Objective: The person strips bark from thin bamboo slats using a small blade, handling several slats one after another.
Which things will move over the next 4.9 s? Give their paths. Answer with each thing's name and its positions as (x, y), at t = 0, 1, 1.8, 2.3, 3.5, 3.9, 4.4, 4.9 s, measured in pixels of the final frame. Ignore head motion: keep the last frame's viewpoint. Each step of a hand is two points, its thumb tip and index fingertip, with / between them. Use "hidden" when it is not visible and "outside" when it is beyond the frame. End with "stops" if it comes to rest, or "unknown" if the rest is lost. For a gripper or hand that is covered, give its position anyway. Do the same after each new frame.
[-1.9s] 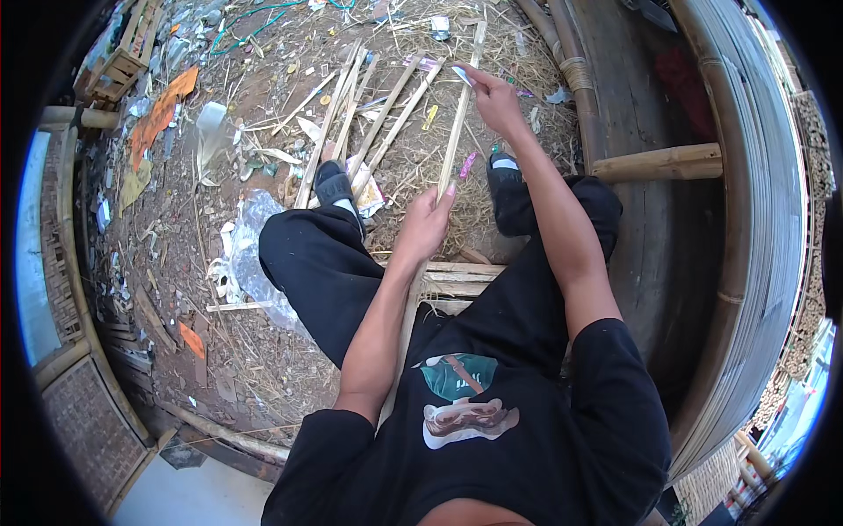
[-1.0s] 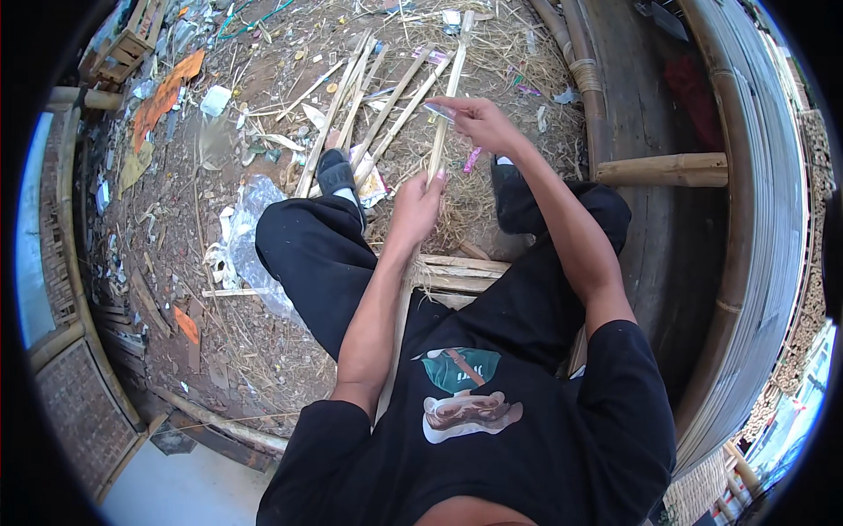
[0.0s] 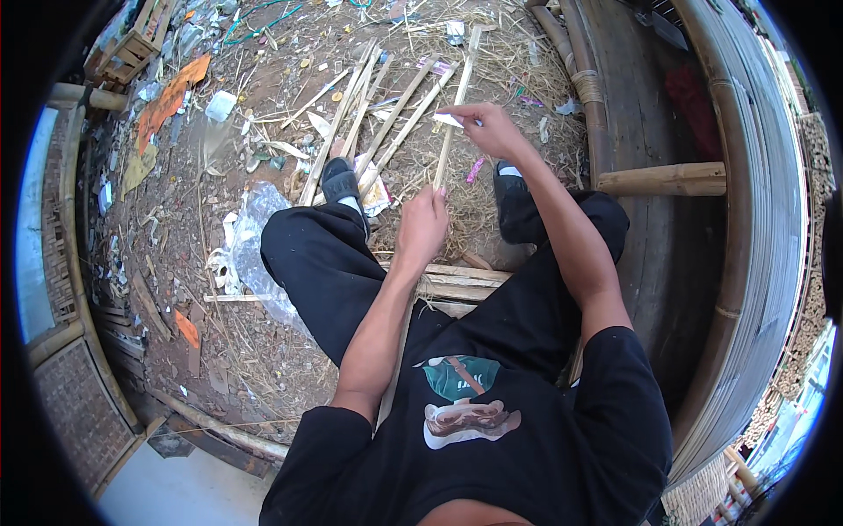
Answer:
long pale bamboo slat with frayed shavings: (439, 179) (440, 179) (443, 182) (444, 182) (435, 188) (427, 191) stops
small metal blade: (449, 121) (449, 122) (467, 101) (466, 103) (453, 121) (442, 124) stops
right hand: (460, 122)/(438, 113) (476, 126)/(443, 111) (482, 105)/(460, 87) (481, 109)/(454, 93) (469, 119)/(442, 104) (468, 121)/(442, 105) (471, 118)/(447, 102) (459, 125)/(434, 109)

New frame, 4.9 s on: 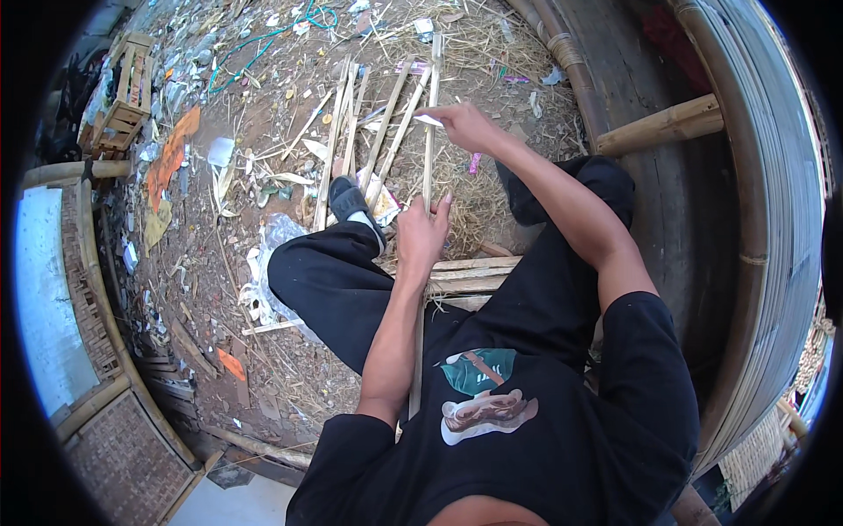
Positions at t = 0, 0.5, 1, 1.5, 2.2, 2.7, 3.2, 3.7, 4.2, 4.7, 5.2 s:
long pale bamboo slat with frayed shavings: (427, 192) (423, 193) (422, 180) (412, 204) (432, 234) (422, 245) (436, 242) (439, 241) (436, 241) (430, 241) (440, 235)
small metal blade: (429, 121) (420, 110) (450, 60) (441, 48) (468, 46) (443, 78) (447, 63) (452, 65) (451, 86) (442, 117) (452, 94)
left hand: (447, 194)/(434, 212) (443, 193)/(431, 209) (430, 189)/(435, 208) (357, 221)/(380, 244) (426, 307)/(431, 322) (424, 334)/(421, 352) (441, 330)/(431, 343) (442, 329)/(431, 344) (439, 329)/(431, 340) (439, 326)/(429, 335) (441, 323)/(430, 333)
right hand: (445, 120)/(417, 111) (432, 111)/(406, 102) (437, 64)/(446, 69) (428, 55)/(433, 72) (454, 52)/(463, 69) (454, 81)/(442, 69) (458, 64)/(442, 50) (468, 67)/(451, 52) (466, 88)/(448, 75) (456, 111)/(436, 100) (464, 97)/(443, 84)

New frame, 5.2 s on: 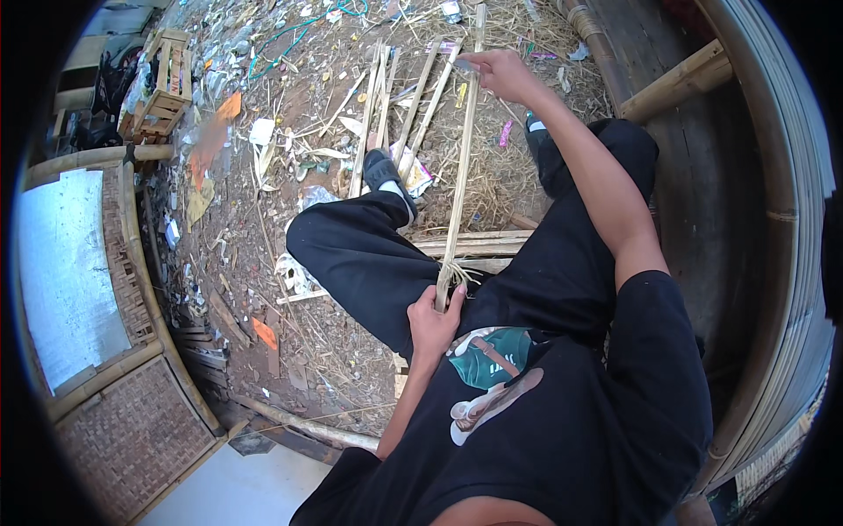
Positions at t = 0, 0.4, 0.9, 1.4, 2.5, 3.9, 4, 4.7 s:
small metal blade: (466, 64) (476, 45) (480, 63) (482, 62) (481, 59) hidden hidden (494, 56)
right hand: (478, 66)/(457, 55) (491, 48)/(469, 31) (490, 61)/(472, 51) (490, 65)/(479, 56) (479, 53)/(479, 53) (492, 73)/(486, 72) (489, 74)/(482, 73) (497, 66)/(495, 52)

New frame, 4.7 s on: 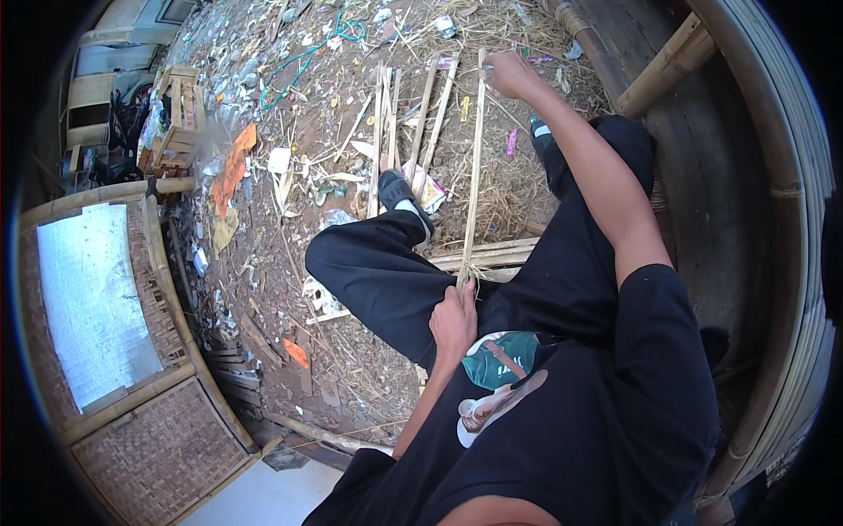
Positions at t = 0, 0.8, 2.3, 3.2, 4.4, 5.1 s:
long pale bamboo slat with frayed shavings: (473, 204) (469, 203) (472, 202) (451, 204) (443, 175) (452, 186)
small metal blade: (487, 67) (484, 86) (468, 96) (488, 126) (442, 70) (445, 45)
left hand: (470, 280)/(459, 301) (469, 280)/(460, 299) (471, 280)/(462, 298) (459, 276)/(456, 298) (441, 110)/(457, 122) (452, 104)/(460, 119)
right hand: (492, 76)/(488, 62) (484, 98)/(482, 77) (470, 93)/(464, 87) (486, 145)/(483, 121) (429, 78)/(439, 90) (450, 41)/(446, 37)

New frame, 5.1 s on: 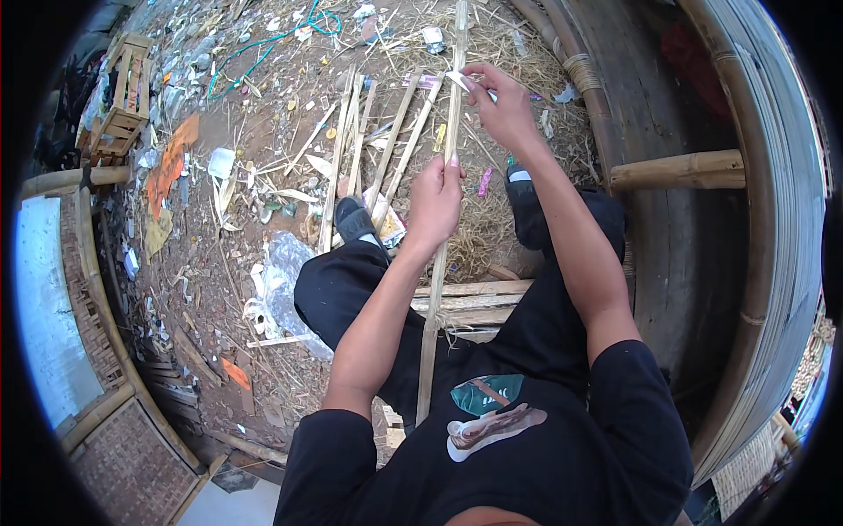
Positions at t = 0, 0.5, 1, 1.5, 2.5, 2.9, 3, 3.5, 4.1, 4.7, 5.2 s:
long pale bamboo slat with frayed shavings: (441, 250) (438, 268) (421, 270) (429, 270) (420, 269) (428, 268) (428, 271) (420, 274) stops
small metal blade: (461, 82) (454, 80) (426, 120) (454, 78) (418, 125) (442, 84) (440, 85) (427, 110) (418, 124) (432, 118) (439, 119)
left hand: (455, 156)/(459, 174) (472, 180)/(462, 196) (457, 186)/(442, 199) (466, 179)/(458, 190) (445, 175)/(433, 196) (446, 175)/(447, 199) (445, 175)/(451, 199) (445, 181)/(439, 206) (443, 180)/(434, 206) (451, 177)/(435, 203) (442, 174)/(433, 201)
right hand: (469, 79)/(464, 71) (466, 83)/(451, 64) (441, 114)/(427, 103) (467, 79)/(448, 60) (430, 120)/(408, 109) (464, 92)/(435, 70) (463, 87)/(433, 67) (443, 110)/(417, 95) (432, 122)/(408, 110) (422, 122)/(418, 106) (424, 122)/(423, 115)

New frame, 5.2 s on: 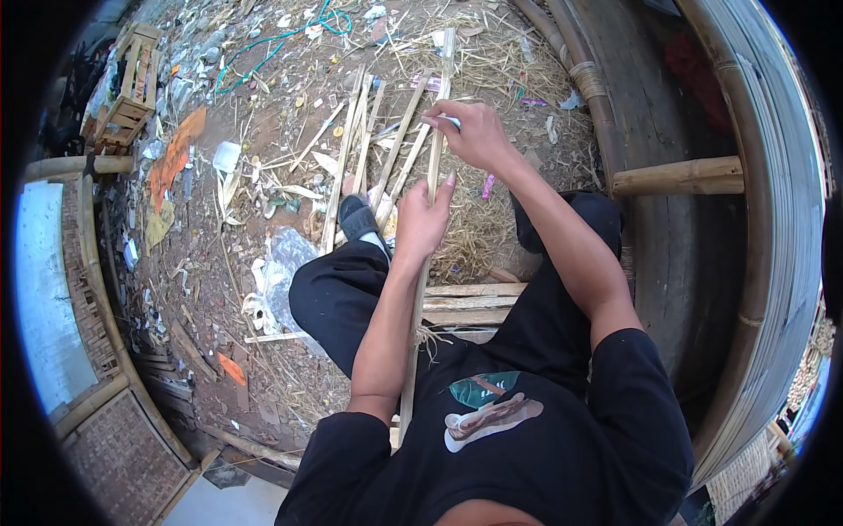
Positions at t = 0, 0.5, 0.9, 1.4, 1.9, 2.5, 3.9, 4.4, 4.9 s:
long pale bamboo slat with frayed shavings: (424, 270) (405, 264) (408, 264) (434, 277) (438, 288) (433, 289) (427, 293) stops
small metal blade: (448, 120) (455, 143) (448, 126) (454, 92) (458, 97) (453, 96) (440, 128) (438, 141) (434, 143)
left hand: (450, 174)/(439, 200) (406, 163)/(414, 186) (409, 164)/(413, 190) (455, 182)/(451, 212) (465, 188)/(452, 206) (455, 180)/(446, 198) (451, 191)/(435, 204) (447, 195)/(432, 206) (445, 199)/(431, 207)
right hand: (434, 122)/(433, 115) (448, 158)/(445, 136) (447, 130)/(449, 132) (465, 87)/(446, 71) (465, 95)/(450, 81) (461, 97)/(445, 84) (449, 115)/(433, 106) (444, 123)/(429, 117) (440, 128)/(422, 122)

